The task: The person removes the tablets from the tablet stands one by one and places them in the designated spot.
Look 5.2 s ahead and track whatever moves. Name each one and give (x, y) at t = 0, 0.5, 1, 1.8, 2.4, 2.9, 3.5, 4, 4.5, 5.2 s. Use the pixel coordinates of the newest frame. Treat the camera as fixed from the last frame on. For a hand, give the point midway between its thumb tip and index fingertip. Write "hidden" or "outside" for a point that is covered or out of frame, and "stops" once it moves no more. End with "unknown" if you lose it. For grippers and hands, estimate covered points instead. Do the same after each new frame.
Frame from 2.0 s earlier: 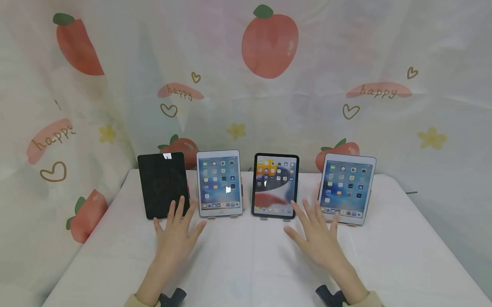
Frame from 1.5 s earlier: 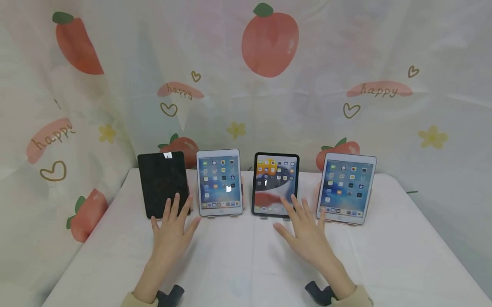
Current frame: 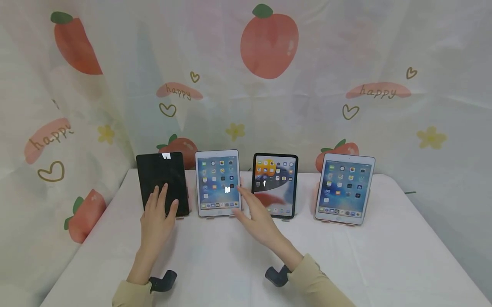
left hand: (181, 193) (170, 189) (164, 185) (153, 174) (145, 168) (143, 165) (147, 162) (147, 162) (145, 163) (137, 164)
right hand: (244, 197) (232, 190) (221, 185) (203, 174) (195, 165) (191, 161) stops

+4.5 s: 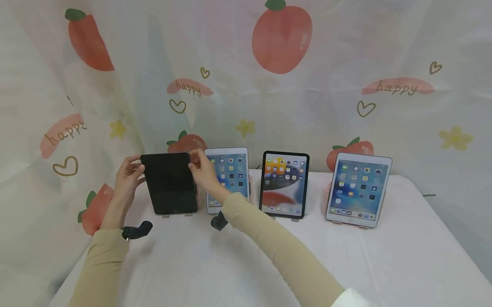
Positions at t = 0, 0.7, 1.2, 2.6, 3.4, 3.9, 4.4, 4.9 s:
black tablet with dark screen: (170, 183) (166, 185) (165, 197) (167, 233) (167, 246) (166, 253) (166, 256) (166, 258)
left hand: (155, 160) (147, 161) (145, 170) (154, 199) (157, 212) (157, 219) (157, 224) (158, 225)
right hand: (199, 159) (196, 159) (197, 168) (202, 197) (202, 209) (202, 217) (203, 220) (205, 220)

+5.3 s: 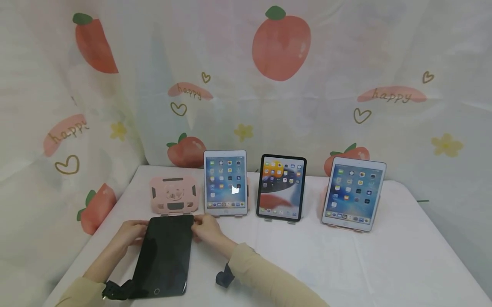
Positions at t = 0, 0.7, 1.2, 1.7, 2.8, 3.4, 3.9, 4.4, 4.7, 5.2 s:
left hand: (157, 225) (158, 223) (161, 220) (175, 212) (201, 183) (208, 174) (210, 167) (210, 161) stops
right hand: (203, 221) (205, 220) (214, 218) (228, 212) (250, 188) (255, 176) (257, 167) (255, 160) stops

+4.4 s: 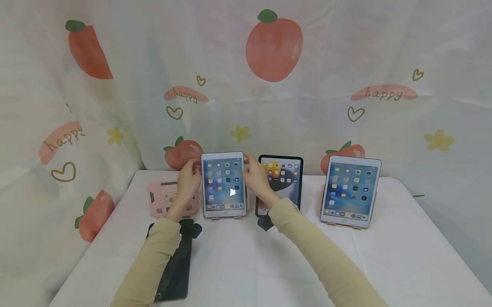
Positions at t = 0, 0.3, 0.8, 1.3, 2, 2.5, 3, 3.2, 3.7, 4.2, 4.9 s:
white tablet with blue screen: (224, 184) (223, 184) (224, 184) (224, 184) (223, 185) (223, 186) (224, 196) (224, 199) (224, 212) (226, 224) (226, 239)
left hand: (208, 163) (208, 161) (210, 161) (210, 162) (208, 163) (208, 164) (209, 171) (208, 174) (209, 186) (211, 196) (211, 208)
right hand: (253, 161) (251, 159) (251, 159) (253, 158) (253, 159) (254, 160) (256, 168) (256, 171) (257, 183) (259, 192) (257, 205)

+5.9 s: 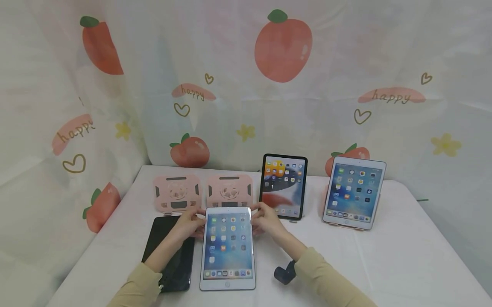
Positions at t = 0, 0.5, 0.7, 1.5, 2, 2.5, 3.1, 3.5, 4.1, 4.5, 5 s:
left hand: (216, 217) (216, 218) (216, 219) (215, 222) (215, 222) (215, 223) (221, 218) (230, 213) (241, 205) (247, 199) (253, 190)
right hand: (260, 215) (259, 217) (258, 218) (259, 220) (259, 221) (261, 220) (268, 216) (277, 211) (289, 207) (295, 203) (305, 194)

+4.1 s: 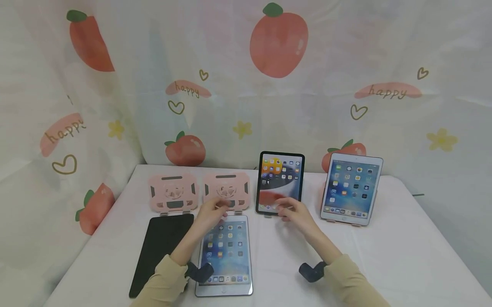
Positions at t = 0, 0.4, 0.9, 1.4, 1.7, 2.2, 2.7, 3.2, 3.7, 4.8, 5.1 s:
left hand: (238, 204) (244, 198) (250, 188) (257, 179) (259, 175) (264, 167) (268, 160) stops
right hand: (287, 205) (293, 201) (302, 191) (309, 179) (312, 171) (315, 164) stops

